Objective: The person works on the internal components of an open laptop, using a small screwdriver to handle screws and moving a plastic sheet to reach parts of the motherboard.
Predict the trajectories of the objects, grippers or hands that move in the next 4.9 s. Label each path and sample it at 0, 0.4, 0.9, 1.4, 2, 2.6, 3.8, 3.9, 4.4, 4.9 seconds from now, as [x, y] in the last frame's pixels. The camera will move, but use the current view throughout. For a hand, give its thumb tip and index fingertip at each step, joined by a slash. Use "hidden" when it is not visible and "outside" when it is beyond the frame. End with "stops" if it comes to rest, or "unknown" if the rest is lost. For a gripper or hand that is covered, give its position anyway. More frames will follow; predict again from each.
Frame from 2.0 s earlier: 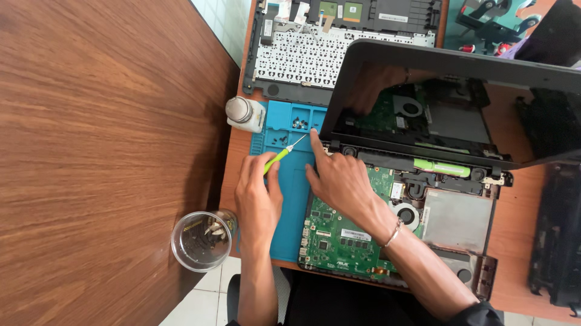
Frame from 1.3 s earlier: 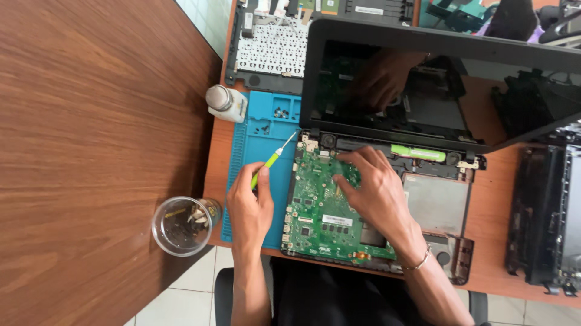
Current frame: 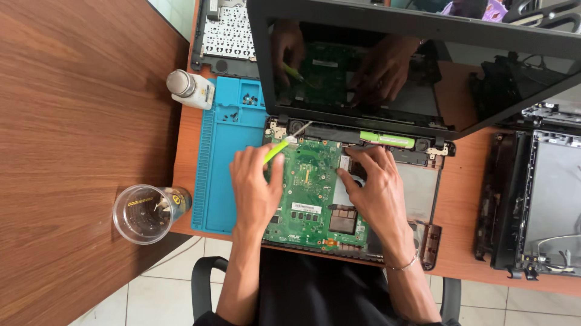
small green screwdriver: [281, 147] [256, 151] [257, 160] [256, 162] [300, 198] [320, 214] [328, 217] stops
left hand: [282, 156]/[275, 149] [258, 162]/[259, 161] [261, 166]/[262, 162] [260, 171]/[263, 165] [290, 205]/[289, 196] [319, 214]/[306, 214] [324, 218]/[317, 216] stops
right hand: [337, 170]/[347, 147] [341, 181]/[350, 158] [338, 221]/[347, 179] [337, 226]/[352, 177] [344, 216]/[360, 179] [350, 219]/[363, 179] stops

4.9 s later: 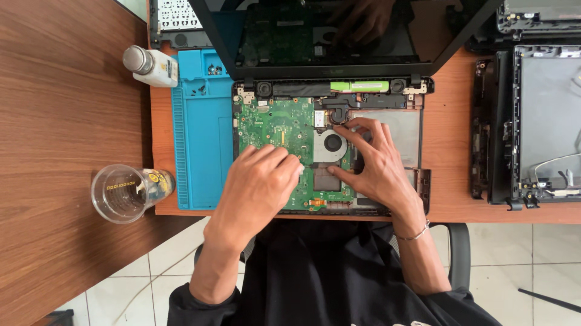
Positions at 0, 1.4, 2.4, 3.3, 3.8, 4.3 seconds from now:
left hand: [300, 169]/[291, 170] [310, 172]/[322, 158] [315, 176]/[334, 148] [315, 174]/[332, 148] [317, 182]/[334, 154] [313, 172]/[333, 143]

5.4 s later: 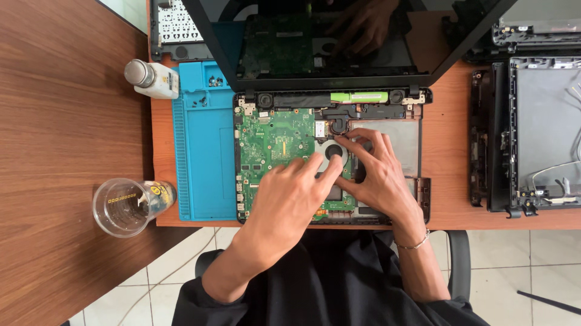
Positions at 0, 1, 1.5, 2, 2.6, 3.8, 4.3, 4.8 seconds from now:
small green screwdriver: hidden hidden hidden hidden hidden [304, 177] [284, 175] [226, 171]
left hand: [313, 185]/[329, 158] [312, 181]/[325, 158] [316, 179]/[311, 176] [300, 186]/[307, 174] [300, 188]/[305, 179] [305, 178]/[296, 169] [290, 177]/[271, 180] [227, 175]/[217, 168]
right hand: [338, 177]/[336, 138] [335, 180]/[337, 139] [332, 182]/[336, 139] [333, 182]/[337, 138] [332, 182]/[337, 139] [333, 182]/[337, 139] [333, 183]/[339, 139] [292, 162]/[293, 134]

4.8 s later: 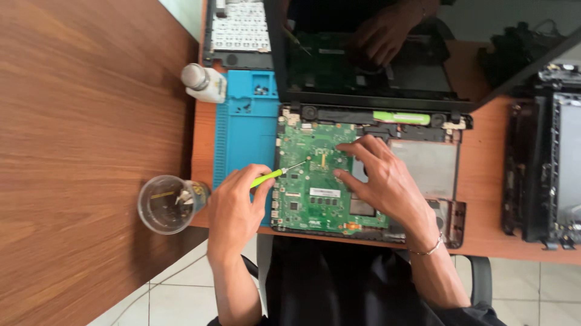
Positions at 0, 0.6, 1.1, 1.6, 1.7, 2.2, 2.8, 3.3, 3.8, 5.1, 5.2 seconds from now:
small green screwdriver: [272, 175] [241, 136] [249, 118] [251, 117] [251, 117] [243, 119] [263, 128] [262, 125] [266, 117] [257, 119] [261, 119]
left hand: [273, 179]/[264, 171] [239, 147]/[235, 137] [247, 128]/[243, 117] [247, 130]/[244, 118] [248, 130]/[244, 120] [237, 133]/[236, 123] [263, 138]/[269, 131] [262, 138]/[270, 131] [266, 132]/[275, 126] [258, 132]/[265, 128] [261, 133]/[267, 128]
right hand: [337, 173]/[340, 146] [278, 147]/[275, 116] [262, 136]/[272, 95] [263, 124]/[270, 87] [261, 123]/[269, 85] [271, 136]/[276, 96] [453, 145]/[493, 118] [455, 161]/[493, 112] [461, 163]/[497, 115] [452, 163]/[489, 125] [454, 162]/[490, 124]

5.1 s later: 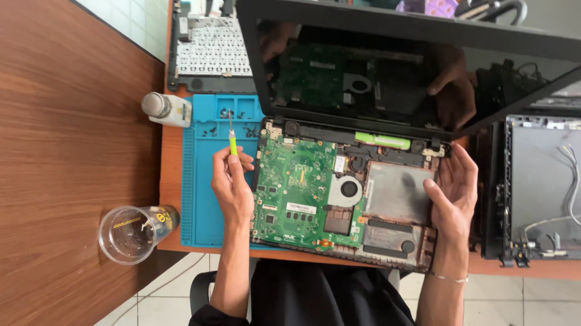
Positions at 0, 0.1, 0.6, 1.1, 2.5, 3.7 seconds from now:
small green screwdriver: [232, 142] [236, 142] [252, 150] [262, 159] [304, 170] [298, 163]
left hand: [233, 156]/[241, 150] [236, 156]/[243, 150] [251, 158]/[251, 154] [259, 165]/[256, 160] [317, 160]/[304, 161] [308, 147]/[307, 150]
right hand: [424, 183]/[457, 146] [426, 182]/[458, 145] [421, 183]/[447, 151] [369, 208]/[391, 174] [340, 216]/[348, 174] [328, 173]/[331, 165]

